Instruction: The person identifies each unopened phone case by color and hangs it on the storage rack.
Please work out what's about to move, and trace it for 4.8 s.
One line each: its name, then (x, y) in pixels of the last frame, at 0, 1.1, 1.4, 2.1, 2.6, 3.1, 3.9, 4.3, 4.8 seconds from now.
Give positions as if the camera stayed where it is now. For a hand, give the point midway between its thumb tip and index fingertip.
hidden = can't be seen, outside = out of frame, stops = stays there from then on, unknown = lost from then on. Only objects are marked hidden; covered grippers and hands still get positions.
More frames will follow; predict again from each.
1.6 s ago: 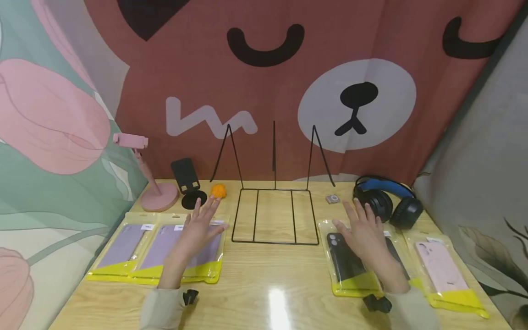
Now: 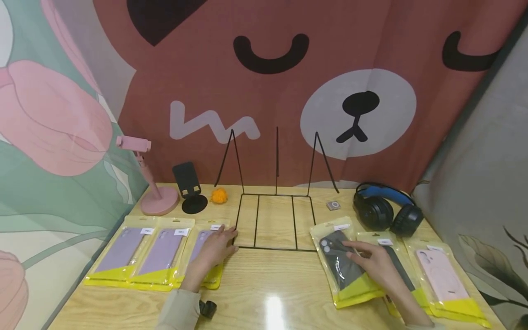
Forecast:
black phone case in yellow packet: (343, 261) (283, 206) (280, 181) (280, 158) stops
black phone case in yellow packet: (396, 270) (396, 270) (396, 270) (396, 270) (390, 271) (388, 272) (388, 269) (384, 271) (381, 269)
right hand: (346, 247) (292, 206) (288, 180) (343, 221) (381, 255) (383, 251) (382, 249) (381, 260) (378, 257)

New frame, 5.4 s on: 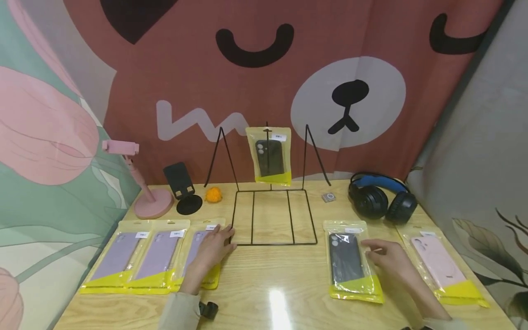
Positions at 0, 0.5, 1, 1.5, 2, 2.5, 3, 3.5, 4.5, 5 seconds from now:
black phone case in yellow packet: (348, 259) (344, 264) (291, 228) (271, 210) (270, 190) (271, 171) stops
pink phone case in yellow packet: (440, 263) (440, 263) (440, 263) (440, 263) (440, 263) (440, 263) (440, 263) (439, 264) (427, 269) (417, 266)
right hand: (365, 249) (348, 249) (307, 226) (284, 208) (281, 184) (283, 173) (369, 220) (434, 255) (427, 253) (420, 246)

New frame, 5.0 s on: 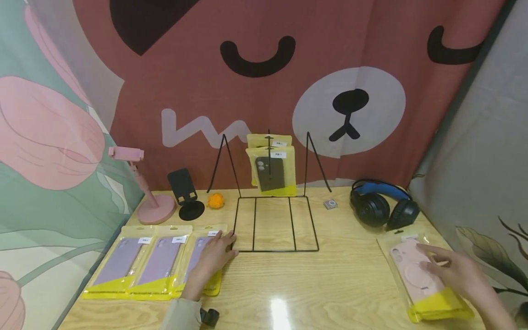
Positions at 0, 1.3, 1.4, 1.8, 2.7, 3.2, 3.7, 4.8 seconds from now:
pink phone case in yellow packet: (419, 273) (330, 213) (325, 203) (316, 180) (311, 175) stops
right hand: (422, 252) (347, 207) (342, 199) (332, 177) (318, 236) (315, 241) stops

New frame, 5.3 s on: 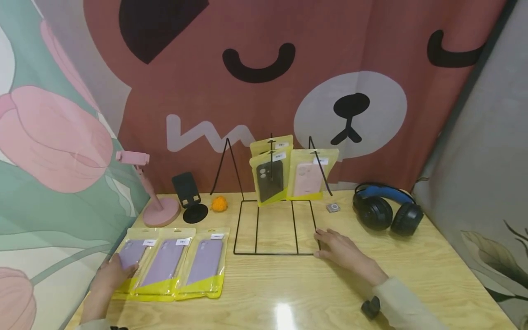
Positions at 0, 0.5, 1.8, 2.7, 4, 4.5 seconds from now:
purple phone case in yellow packet: (125, 263) (118, 258) (205, 229) (226, 175) stops
purple phone case in yellow packet: (164, 263) (164, 263) (164, 263) (164, 263) (161, 265) (153, 266)
left hand: (127, 262) (114, 248) (199, 229) (222, 177) (164, 256) (153, 247)

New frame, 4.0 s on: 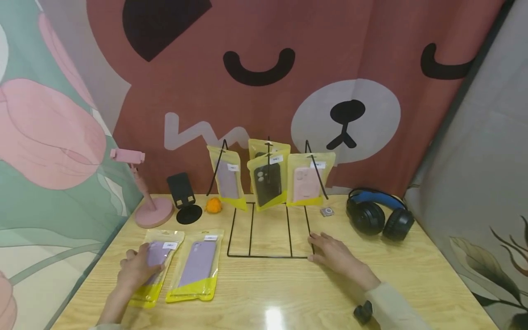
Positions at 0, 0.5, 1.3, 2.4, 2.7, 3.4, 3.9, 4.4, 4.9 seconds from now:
purple phone case in yellow packet: (153, 266) (146, 266) (166, 228) (204, 225) (211, 211) (218, 185) (223, 187) stops
left hand: (157, 256) (145, 248) (149, 225) (192, 217) (201, 203) (205, 185) (200, 239) (203, 256) (195, 254)

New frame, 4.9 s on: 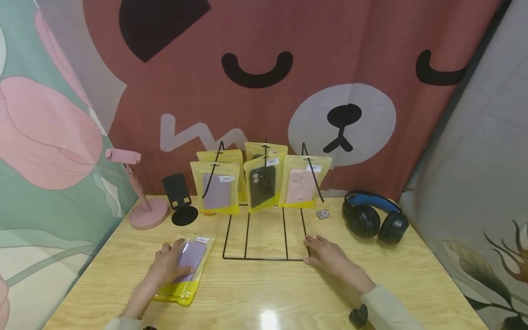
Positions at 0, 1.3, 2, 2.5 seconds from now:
purple phone case in yellow packet: (186, 269) (182, 256) (200, 239) (204, 232)
left hand: (190, 256) (178, 248) (190, 233) (194, 226)

